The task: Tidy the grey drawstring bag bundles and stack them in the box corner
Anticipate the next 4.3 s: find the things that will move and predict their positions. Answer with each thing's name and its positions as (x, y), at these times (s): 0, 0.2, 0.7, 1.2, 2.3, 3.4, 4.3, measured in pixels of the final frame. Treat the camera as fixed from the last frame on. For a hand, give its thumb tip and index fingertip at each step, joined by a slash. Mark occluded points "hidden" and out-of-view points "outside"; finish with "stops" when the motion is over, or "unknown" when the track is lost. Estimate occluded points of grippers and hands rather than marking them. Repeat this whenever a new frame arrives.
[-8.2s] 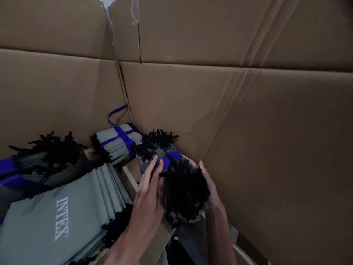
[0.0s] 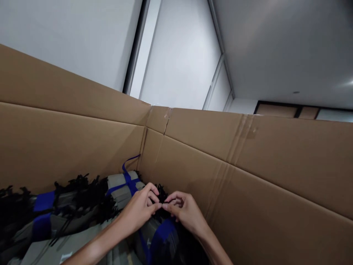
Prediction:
left hand: (160, 203)/(159, 197) (156, 202)/(157, 203) (155, 224)/(158, 230) (160, 212)/(156, 212) (163, 210)/(158, 208) (159, 202)/(159, 204) (162, 199)/(160, 200)
right hand: (161, 205)/(164, 204) (162, 207)/(165, 206) (158, 206)/(158, 205) (159, 201)/(154, 201) (155, 212)/(159, 216) (158, 199)/(160, 205) (157, 203)/(155, 207)

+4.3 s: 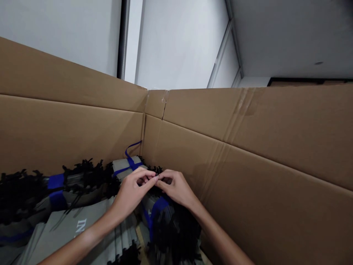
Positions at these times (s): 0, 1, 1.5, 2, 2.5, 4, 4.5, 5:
left hand: (157, 177)/(157, 179) (162, 189)/(162, 197) (161, 189)/(161, 197) (161, 188)/(157, 199) (158, 185)/(155, 191) (160, 189)/(159, 193) (161, 186)/(156, 195) (158, 189)/(157, 192)
right hand: (153, 181)/(153, 184) (169, 186)/(162, 178) (165, 190)/(160, 184) (167, 188)/(160, 184) (166, 189)/(166, 190) (154, 202)/(159, 190) (154, 196)/(159, 191) (154, 194)/(159, 192)

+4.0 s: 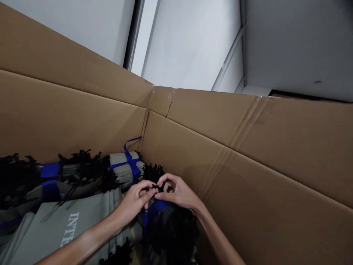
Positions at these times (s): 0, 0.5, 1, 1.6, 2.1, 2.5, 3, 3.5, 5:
left hand: (161, 188)/(158, 191) (162, 185)/(155, 193) (158, 188)/(156, 190) (153, 187)/(153, 191) (156, 185)/(149, 186) (156, 187)/(151, 188) (154, 188)/(152, 189) (142, 199)/(150, 190) (153, 193)/(150, 195)
right hand: (154, 200)/(159, 188) (154, 195)/(158, 189) (155, 193)/(159, 190) (153, 188)/(152, 187) (155, 190)/(153, 191) (155, 192)/(154, 192) (154, 193)/(154, 193) (155, 193)/(152, 195) (153, 197)/(152, 196)

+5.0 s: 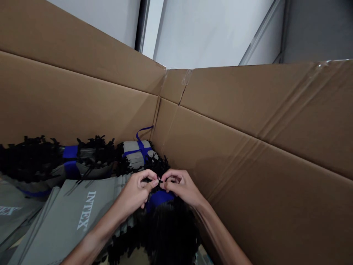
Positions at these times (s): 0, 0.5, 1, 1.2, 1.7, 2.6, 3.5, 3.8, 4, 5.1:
left hand: (161, 181)/(159, 183) (158, 178)/(159, 180) (159, 181)/(159, 180) (160, 181)/(157, 182) (156, 182)/(161, 181) (152, 181)/(159, 182) (154, 181)/(159, 183) (154, 184)/(162, 182) (156, 184)/(161, 182) (153, 188)/(157, 187)
right hand: (161, 186)/(161, 184) (159, 184)/(161, 182) (160, 186)/(161, 183) (160, 185)/(162, 183) (161, 186)/(161, 183) (162, 185)/(160, 183) (161, 187)/(161, 186) (160, 186)/(162, 184) (159, 190)/(162, 184) (156, 191)/(160, 189)

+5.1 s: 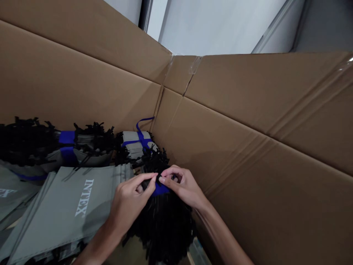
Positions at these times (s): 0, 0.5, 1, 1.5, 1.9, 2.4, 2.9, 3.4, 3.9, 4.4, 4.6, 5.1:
short black cord piece: (158, 177) (159, 178) (158, 178) (157, 179) (153, 181) (143, 180) (142, 180) (141, 180) (136, 181) (134, 182) (136, 182) (134, 179)
left hand: (153, 178)/(156, 177) (157, 178)/(155, 177) (152, 179)/(156, 179) (152, 180)/(152, 182) (149, 183)/(149, 184) (138, 182)/(136, 186) (135, 180)/(133, 183) (137, 181)/(135, 184) (131, 182)/(130, 185) (128, 181)/(127, 186) (132, 184)/(130, 188) (132, 179)/(127, 190)
right hand: (156, 181)/(160, 179) (156, 183)/(160, 181) (155, 183)/(158, 180) (155, 184)/(157, 181) (155, 185)/(154, 177) (146, 183)/(144, 180) (147, 183)/(142, 179) (143, 184)/(140, 182) (139, 187)/(136, 181) (139, 184)/(137, 182) (139, 184)/(136, 182) (133, 184)/(132, 178)

